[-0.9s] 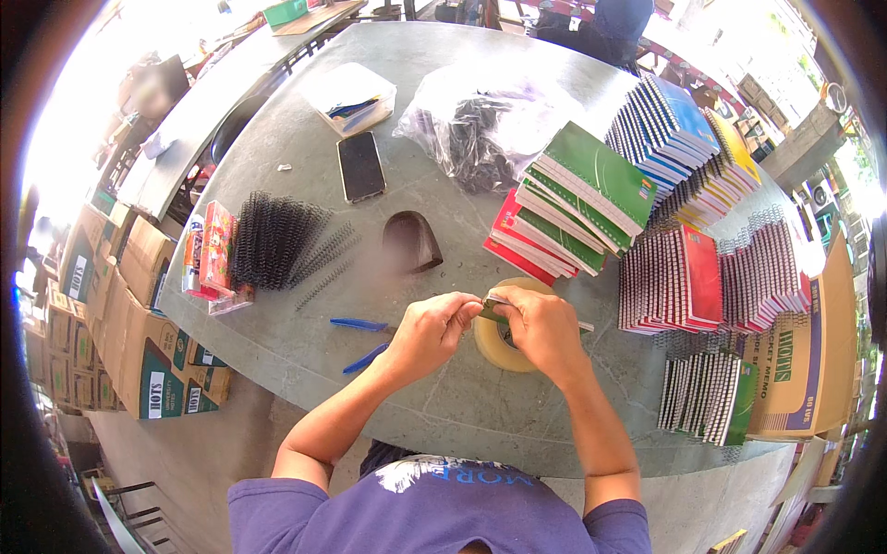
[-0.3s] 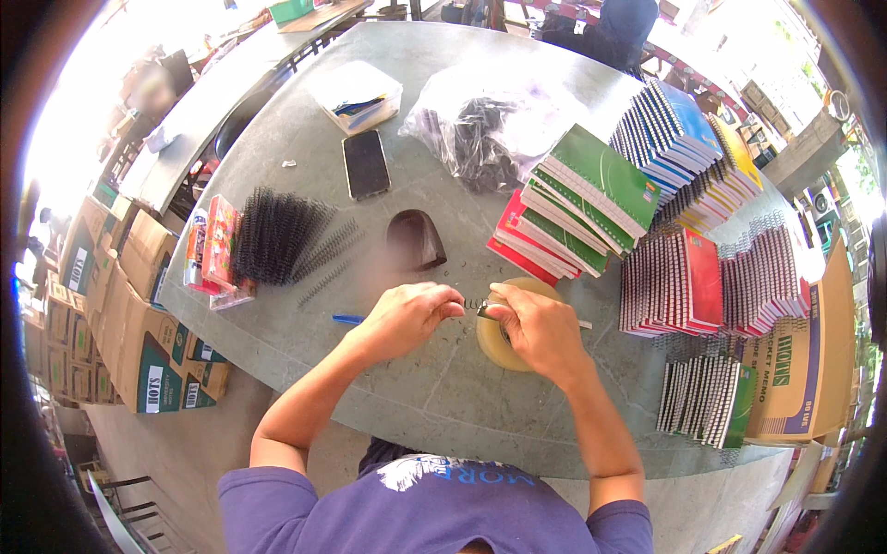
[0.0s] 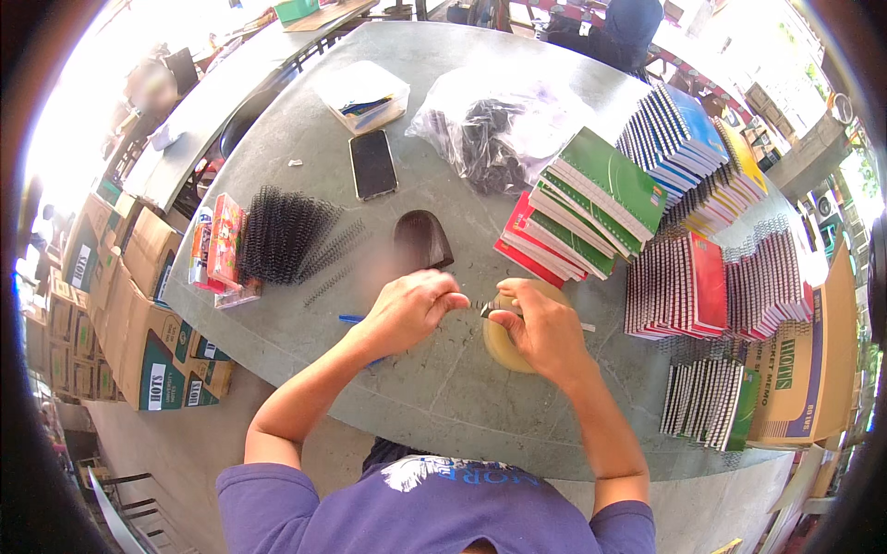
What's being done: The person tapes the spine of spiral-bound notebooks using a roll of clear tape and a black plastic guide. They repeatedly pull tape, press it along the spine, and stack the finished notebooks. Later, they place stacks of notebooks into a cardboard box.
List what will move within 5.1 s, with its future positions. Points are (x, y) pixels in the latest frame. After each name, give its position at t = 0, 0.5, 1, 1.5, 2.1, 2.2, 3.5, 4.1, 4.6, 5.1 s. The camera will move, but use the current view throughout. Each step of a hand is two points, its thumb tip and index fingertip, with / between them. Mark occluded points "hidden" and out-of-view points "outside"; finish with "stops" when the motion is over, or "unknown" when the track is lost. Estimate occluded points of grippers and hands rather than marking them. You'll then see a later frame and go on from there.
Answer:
black curved plastic guide: (423, 241) (431, 239) (450, 272) (472, 299) (525, 327) (520, 314) (496, 423) stops
small green notebook: (499, 314) (538, 313) (514, 305) (526, 321) (543, 331) (541, 332) (535, 328) (522, 322) (506, 310) (522, 330)
black spiral binding coil: (471, 305) (452, 286) hidden hidden hidden hidden (445, 289) hidden hidden hidden
left hand: (468, 313)/(464, 295) (424, 233)/(410, 205) (383, 267)/(375, 239) (470, 312)/(489, 297) (510, 317)/(529, 302) (512, 315)/(530, 300) (522, 324)/(529, 306) (510, 323)/(522, 308) (495, 307)/(499, 298) (504, 329)/(512, 319)
right hand: (499, 308)/(507, 291) (552, 321)/(556, 312) (530, 311)/(530, 299) (531, 325)/(531, 313) (529, 336)/(528, 314) (528, 338)/(527, 316) (536, 333)/(537, 315) (519, 328)/(518, 312) (505, 317)/(509, 298) (528, 333)/(529, 320)

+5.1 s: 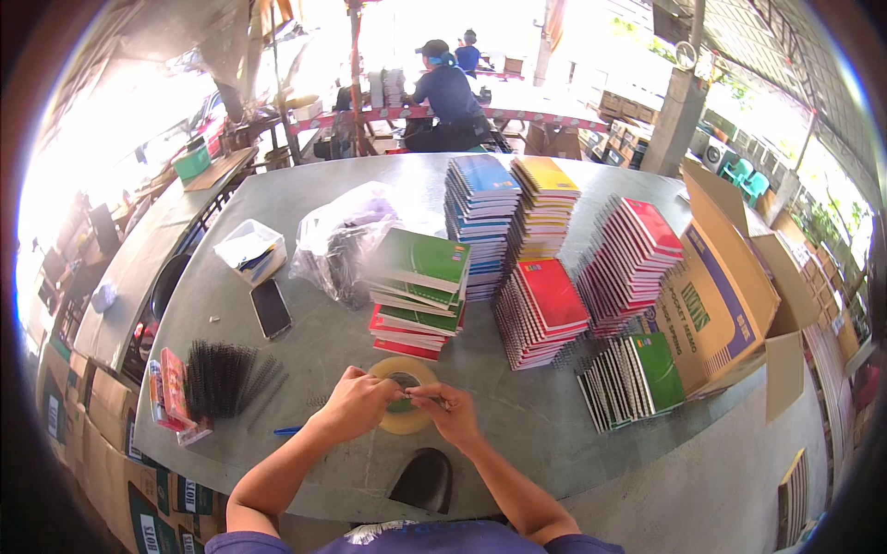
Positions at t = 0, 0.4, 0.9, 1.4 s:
small green notebook: (409, 399) (413, 394) (419, 391) (429, 399)
left hand: (393, 402)/(397, 393) (398, 398)/(395, 379) (408, 399)/(406, 378) (418, 400)/(416, 383)
right hand: (416, 400)/(413, 390) (419, 396)/(420, 381) (427, 396)/(422, 379) (441, 397)/(440, 380)

